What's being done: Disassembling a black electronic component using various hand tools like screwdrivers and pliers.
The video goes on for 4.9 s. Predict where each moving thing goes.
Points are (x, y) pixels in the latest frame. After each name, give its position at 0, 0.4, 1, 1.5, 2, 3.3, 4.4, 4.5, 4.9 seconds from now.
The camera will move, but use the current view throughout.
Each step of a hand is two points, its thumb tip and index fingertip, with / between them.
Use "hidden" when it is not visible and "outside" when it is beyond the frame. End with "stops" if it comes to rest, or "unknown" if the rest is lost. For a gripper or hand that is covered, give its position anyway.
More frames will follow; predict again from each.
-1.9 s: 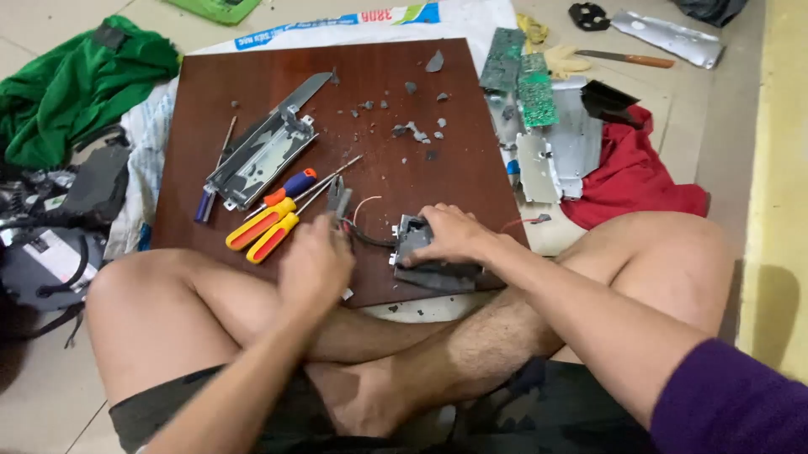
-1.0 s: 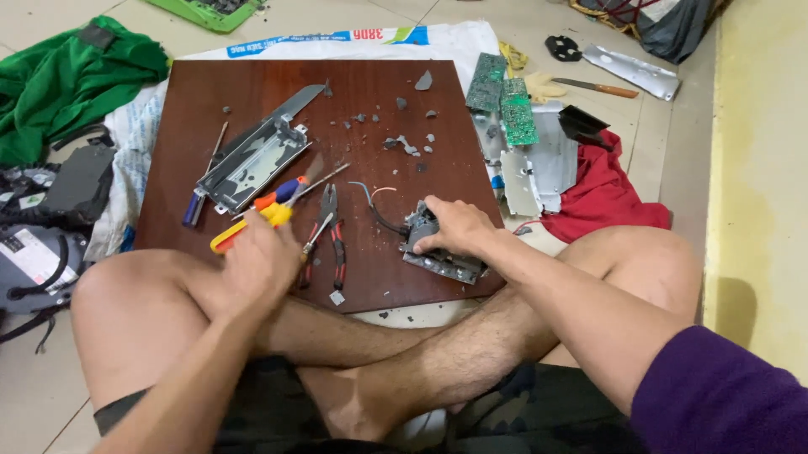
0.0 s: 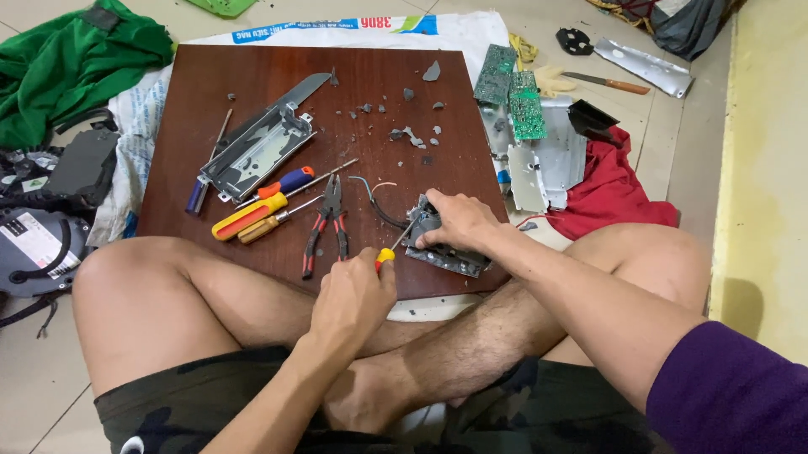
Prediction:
shorter yellow and red screwdriver: (386, 255) (393, 254) (382, 262) (387, 261) (383, 269) (389, 277) (375, 257) (378, 251) (382, 263)
left hand: (385, 268)/(380, 264) (392, 266)/(381, 270) (386, 279)/(374, 281) (404, 272)/(373, 271) (375, 264)/(388, 275) (391, 262)/(394, 283) (374, 267)/(358, 257) (376, 266)/(361, 262) (400, 272)/(367, 271)

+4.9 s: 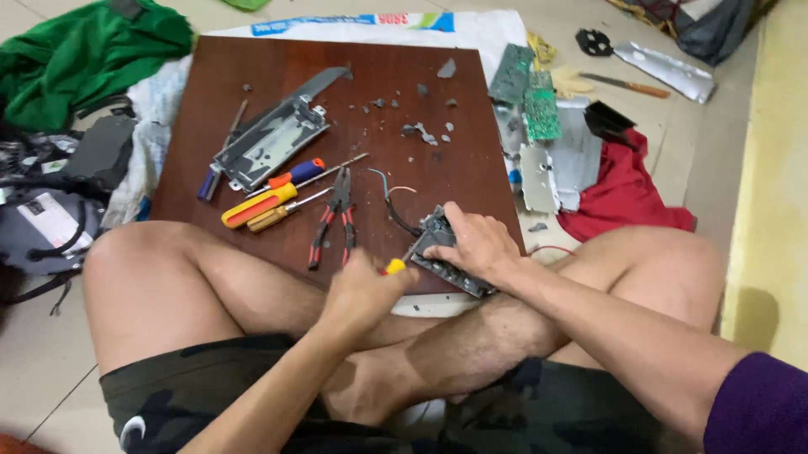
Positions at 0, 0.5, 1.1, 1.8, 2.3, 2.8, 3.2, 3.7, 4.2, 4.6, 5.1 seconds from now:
shorter yellow and red screwdriver: (396, 265) (395, 272) (397, 278) (397, 283) (394, 276) (392, 273) (397, 279) (395, 281) (398, 283) (405, 285) (410, 296)
left hand: (415, 274)/(381, 273) (384, 262)/(397, 279) (391, 270)/(390, 305) (402, 297)/(381, 304) (405, 297)/(378, 285) (399, 286)/(378, 284) (405, 290)/(386, 298) (401, 277)/(394, 297) (394, 267)/(396, 291) (400, 272)/(390, 287) (404, 277)/(401, 290)

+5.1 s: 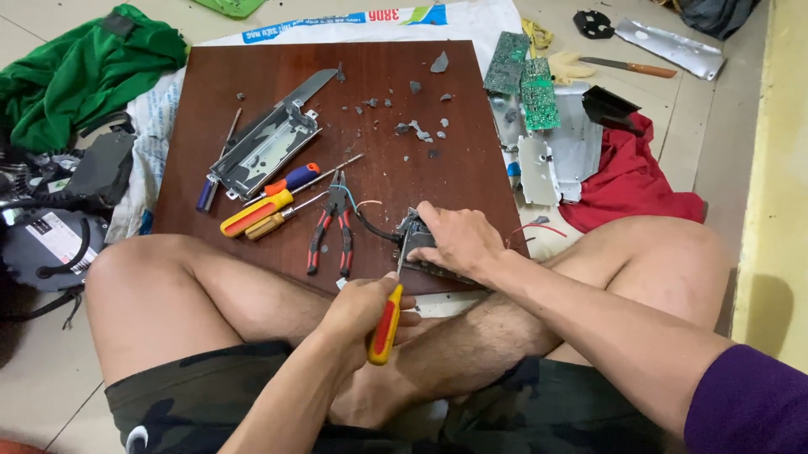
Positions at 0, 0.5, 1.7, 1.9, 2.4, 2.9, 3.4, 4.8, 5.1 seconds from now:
black electronic component in metal casing with wires: (433, 247) (432, 247) (447, 260) (442, 261) (439, 266) (437, 265) (439, 270) (442, 262) (442, 262)
shorter yellow and red screwdriver: (396, 293) (387, 275) (397, 269) (391, 275) (364, 289) (363, 289) (362, 293) (368, 290) (368, 290)
left hand: (389, 274)/(388, 287) (392, 282)/(384, 296) (400, 275)/(393, 288) (394, 277)/(385, 290) (370, 275)/(375, 285) stops
right hand: (415, 256)/(429, 224) (417, 256)/(431, 224) (417, 262)/(433, 223) (430, 233)/(428, 215) (415, 226)/(409, 227) (414, 226)/(408, 226) (417, 238)/(411, 232) (542, 180)/(540, 183) (537, 187)/(538, 188)

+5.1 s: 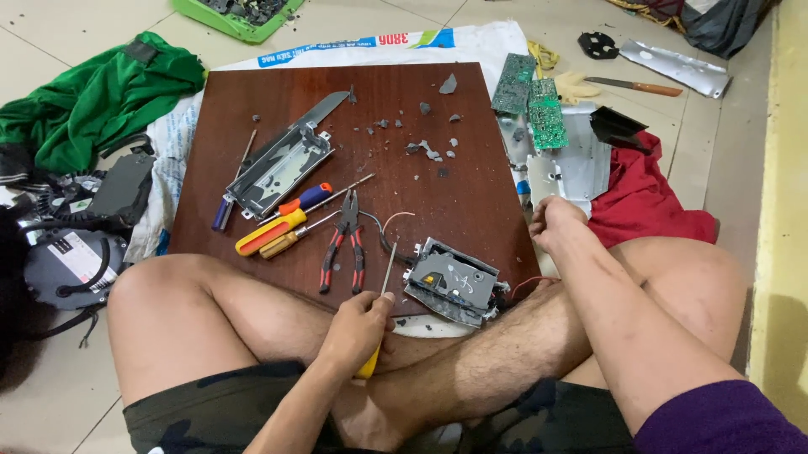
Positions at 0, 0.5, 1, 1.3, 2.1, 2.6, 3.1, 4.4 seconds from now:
black electronic component in metal casing with wires: (453, 281) (453, 281) (453, 281) (444, 276) (448, 255) (449, 253) (450, 255) (445, 261)
shorter yellow and red screwdriver: (380, 309) (381, 308) (382, 304) (380, 306) (376, 301) (366, 264) (369, 257) (370, 265)
small wooden-handled screwdriver: (295, 236) (295, 236) (295, 236) (295, 236) (295, 236) (295, 236) (295, 236) (318, 224)
left hand: (384, 297)/(386, 305) (386, 296)/(395, 315) (386, 294)/(394, 312) (384, 294)/(385, 304) (402, 305)/(387, 302) (372, 291)/(359, 263) (368, 281)/(359, 252) (322, 241)/(313, 241)
right hand: (545, 204)/(546, 205) (576, 197)/(562, 188) (437, 228)/(446, 222) (414, 289)/(443, 232) (429, 258)/(461, 218) (433, 248)/(462, 220) (426, 242)/(464, 222) (436, 279)/(471, 243)

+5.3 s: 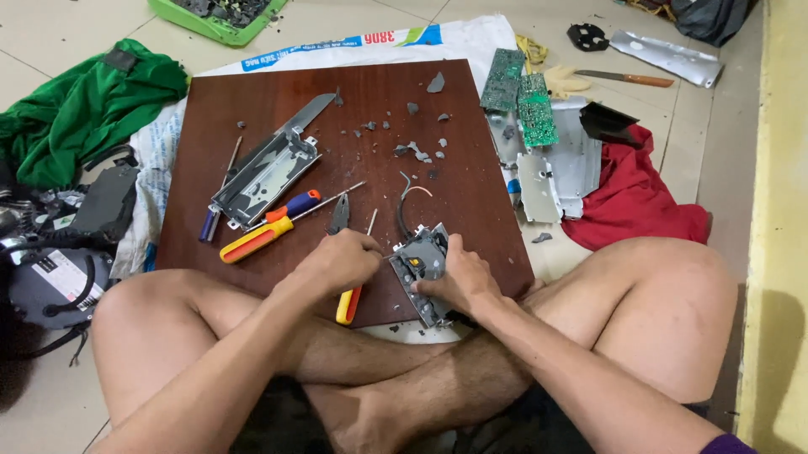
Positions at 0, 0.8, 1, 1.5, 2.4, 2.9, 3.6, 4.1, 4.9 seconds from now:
black electronic component in metal casing with wires: (427, 271) (434, 262) (431, 259) (438, 246) (416, 283) (412, 285) (410, 284) (412, 264) (418, 257)
red and black pliers: (338, 219) (338, 219) (338, 219) (338, 219) (338, 219) (338, 219) (338, 219) (338, 219) (325, 236)
small wooden-handled screwdriver: (380, 257) hidden hidden hidden (338, 307) (328, 314) (324, 321) (340, 314) (321, 301)
left hand: (372, 257)/(383, 259) (389, 253)/(391, 259) (410, 277)/(412, 281) (431, 263)/(429, 266) (372, 305)/(374, 293) (370, 304)/(371, 289) (371, 309)/(373, 295) (383, 314)/(371, 302) (316, 246)/(317, 237)
right hand: (415, 288)/(451, 253) (421, 288)/(454, 255) (430, 278)/(455, 251) (435, 261)/(459, 252) (415, 294)/(436, 238) (406, 286)/(439, 237) (404, 276)/(436, 235) (403, 292)/(440, 224) (423, 293)/(439, 216)

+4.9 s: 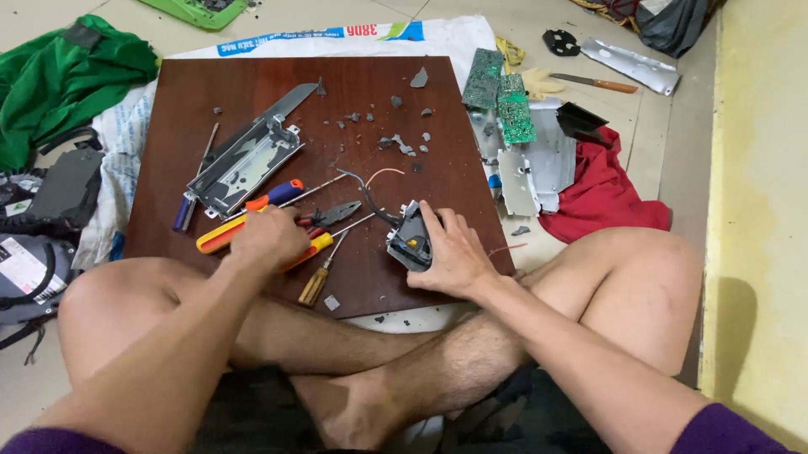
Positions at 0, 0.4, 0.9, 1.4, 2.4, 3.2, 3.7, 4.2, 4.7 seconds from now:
black electronic component in metal casing with wires: (415, 240) (432, 236) (440, 234) (443, 232) (436, 245) (463, 253) stops
red and black pliers: (309, 223) (307, 223) (298, 224) (370, 245) (372, 244) (381, 241) (400, 256) (399, 264) (394, 267)
left hand: (299, 234)/(300, 225) (310, 236)/(284, 230) (288, 230)/(275, 231) (378, 279)/(372, 261) (377, 265)/(357, 248) (373, 235)/(364, 239) (425, 301)/(383, 279) (379, 259)/(435, 299) (390, 279)/(413, 280)
right hand: (411, 280)/(426, 204) (427, 279)/(433, 202) (426, 279)/(436, 201) (430, 270)/(443, 194) (414, 286)/(433, 211) (418, 258)/(403, 273) (401, 252)/(394, 272) (413, 246)/(390, 267) (408, 254)/(403, 283)

